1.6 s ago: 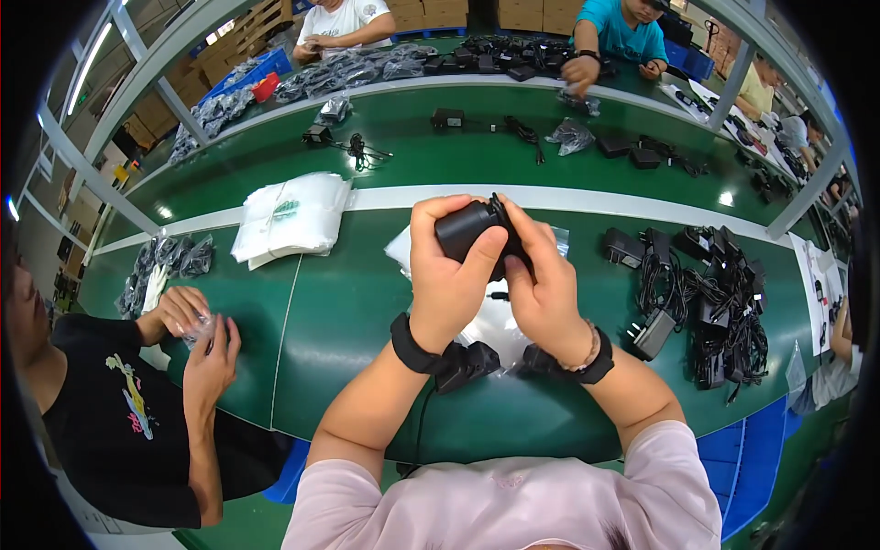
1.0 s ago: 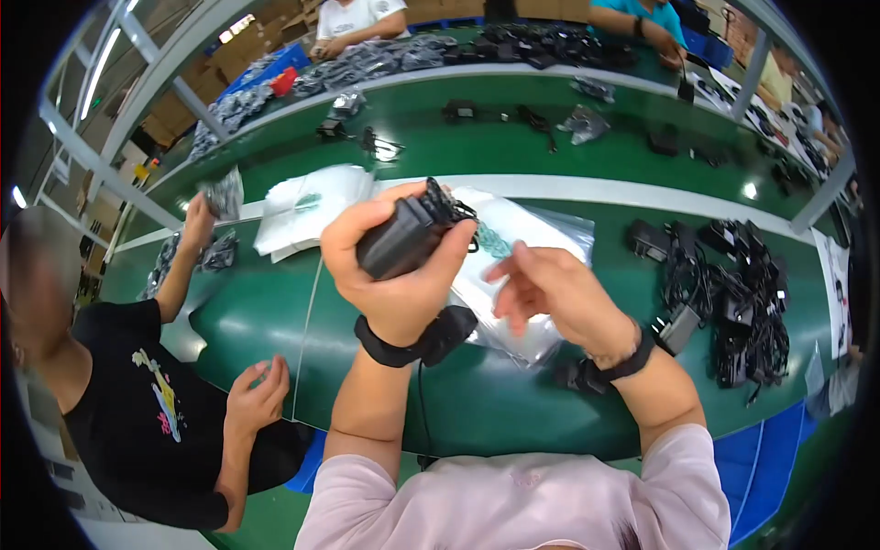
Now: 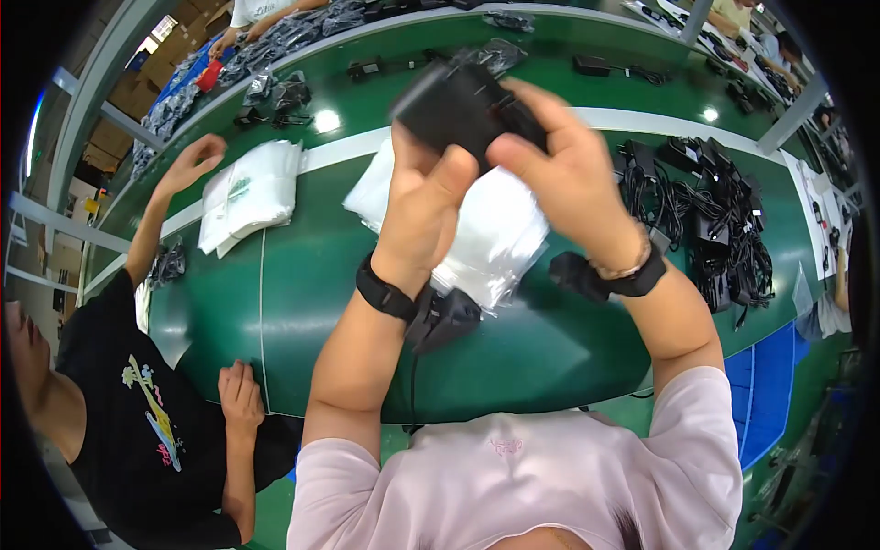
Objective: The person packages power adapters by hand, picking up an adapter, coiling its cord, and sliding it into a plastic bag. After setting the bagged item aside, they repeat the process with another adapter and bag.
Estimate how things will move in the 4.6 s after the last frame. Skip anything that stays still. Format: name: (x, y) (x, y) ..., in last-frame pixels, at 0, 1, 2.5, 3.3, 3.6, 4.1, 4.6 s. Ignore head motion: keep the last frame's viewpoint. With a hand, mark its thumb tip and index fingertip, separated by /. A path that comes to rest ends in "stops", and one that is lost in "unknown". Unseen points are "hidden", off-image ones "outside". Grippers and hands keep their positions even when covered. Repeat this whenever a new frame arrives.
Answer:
black power adapter with cord: (461, 113) (526, 147) (417, 164) (425, 167) (419, 167) (401, 182) (373, 175)
clear plastic bag: (467, 220) (456, 202) (395, 163) (433, 174) (428, 173) (415, 185) (386, 166)
left hand: (475, 151)/(440, 108) (501, 221)/(474, 223) (499, 186)/(495, 179) (414, 173)/(430, 159) (432, 173)/(441, 158) (416, 178)/(424, 173) (380, 164)/(388, 159)
right hand: (494, 152)/(491, 90) (555, 153)/(528, 150) (454, 190)/(446, 138) (441, 190)/(458, 150) (445, 204)/(454, 147) (445, 230)/(438, 171) (453, 205)/(457, 190)

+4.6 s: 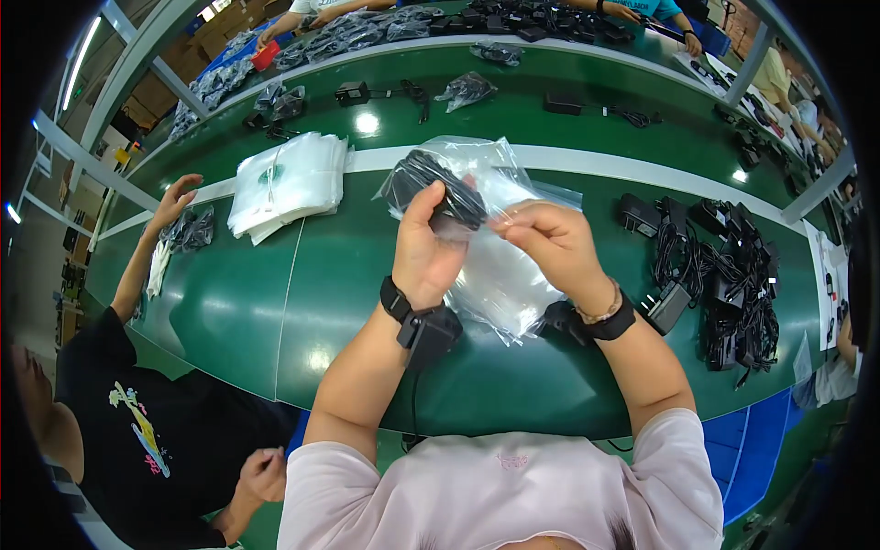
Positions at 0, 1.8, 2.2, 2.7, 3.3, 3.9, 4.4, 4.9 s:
black power adapter with cord: (432, 191) (462, 212) (474, 193) (479, 197) (499, 205) (426, 211) (490, 215) (502, 244)
clear plastic bag: (451, 187) (476, 198) (488, 177) (498, 183) (508, 206) (446, 205) (505, 208) (519, 227)
left hand: (440, 182)/(448, 179) (484, 208)/(499, 199) (480, 198)/(495, 190) (492, 203)/(502, 191) (510, 218)/(513, 202) (476, 202)/(481, 183) (509, 212)/(473, 164) (504, 210)/(497, 216)
right hand: (506, 235)/(512, 222) (517, 201)/(520, 169) (561, 166)/(552, 141) (553, 187)/(546, 172) (537, 214)/(548, 211) (539, 205)/(523, 164) (559, 191)/(546, 170) (522, 216)/(506, 213)

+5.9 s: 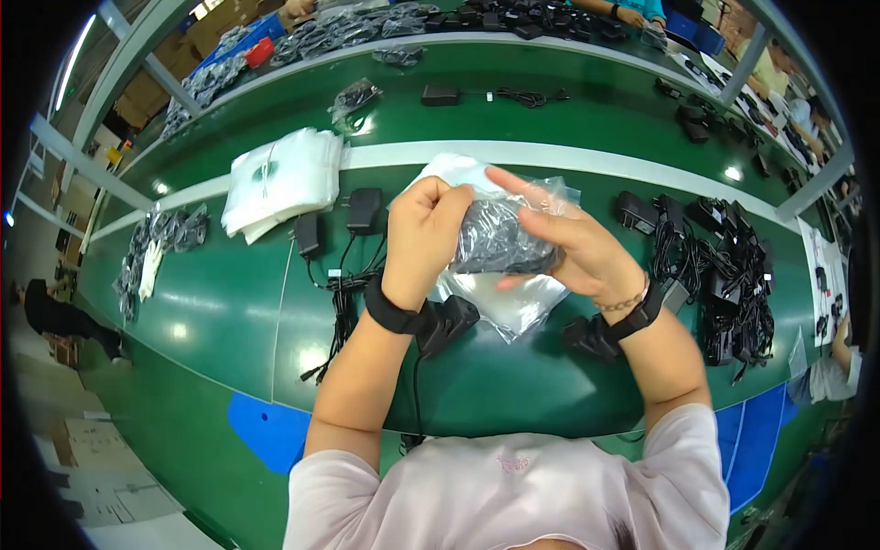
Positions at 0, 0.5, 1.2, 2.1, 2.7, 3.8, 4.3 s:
black power adapter with cord: (500, 238) (600, 75) (535, 76) stops
clear plastic bag: (500, 234) (600, 75) (535, 76) stops
black power adapter with cord: (440, 95) (440, 95) (359, 82) (436, 195) (280, 246) (488, 148) (394, 155)
left hand: (465, 191)/(461, 195) (270, 264)/(275, 240) (329, 272)/(335, 260) (438, 198)/(479, 185) (387, 127)/(411, 134) (504, 171)/(461, 132) (487, 169)/(413, 133)
right hand: (528, 210)/(494, 189) (598, 90)/(590, 78) (445, 80)/(454, 80) (565, 311)/(511, 218) (559, 219)/(537, 187) (527, 190)/(511, 132) (550, 182)/(533, 150)

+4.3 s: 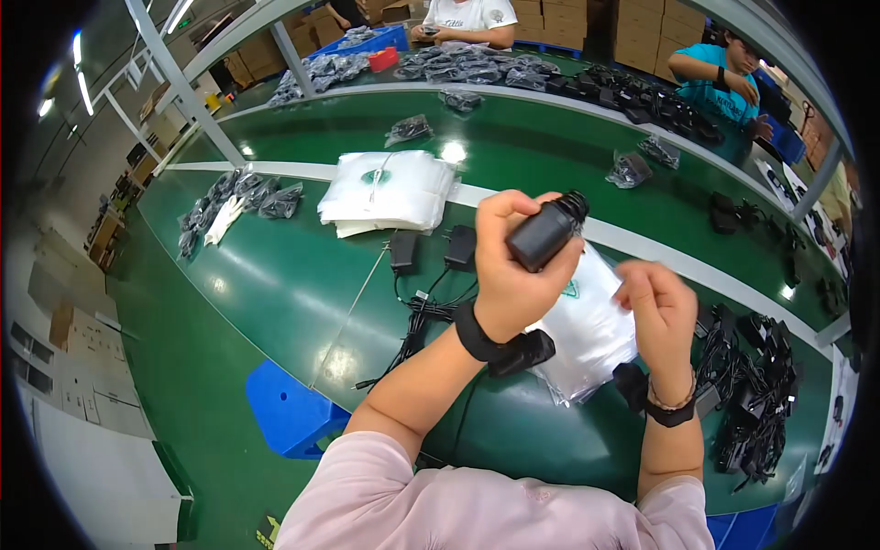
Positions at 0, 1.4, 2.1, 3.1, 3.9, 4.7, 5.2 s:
black power adapter with cord: (546, 231) (611, 269) (775, 238) (681, 306) (673, 327) (685, 314) (673, 305)
left hand: (590, 253)/(546, 209) (614, 286)/(580, 229) (609, 327)/(598, 297) (592, 313)/(579, 317) (615, 364)/(598, 345) (617, 333)/(600, 329) (620, 329)/(618, 324)
right hand: (630, 275)/(624, 245) (632, 270)/(605, 244) (789, 263)/(789, 229) (645, 282)/(631, 274) (689, 324)/(667, 321) (697, 313)/(677, 308) (673, 304)/(657, 294)

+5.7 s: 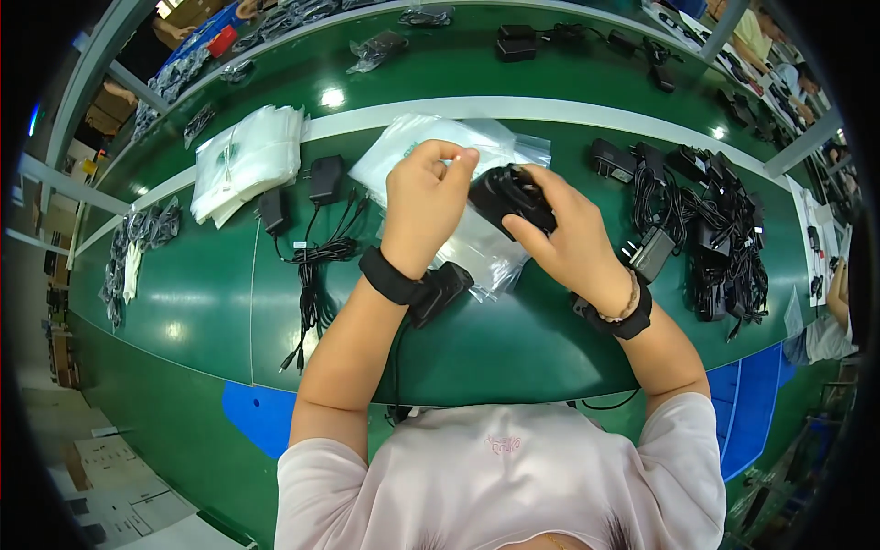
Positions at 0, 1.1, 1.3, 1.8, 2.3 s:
black power adapter with cord: (512, 199) (426, 111) (401, 103) (390, 130) (373, 170)
clear plastic bag: (447, 186) (402, 89) (390, 87) (397, 135) (386, 170)
left hand: (474, 159)/(467, 162) (501, 184)/(517, 181) (524, 192)/(531, 188) (375, 128)/(395, 113) (394, 172)/(397, 148)
right hand: (512, 222)/(526, 171) (450, 131)/(460, 64) (423, 122)/(430, 54) (406, 143)/(410, 95) (414, 192)/(402, 137)

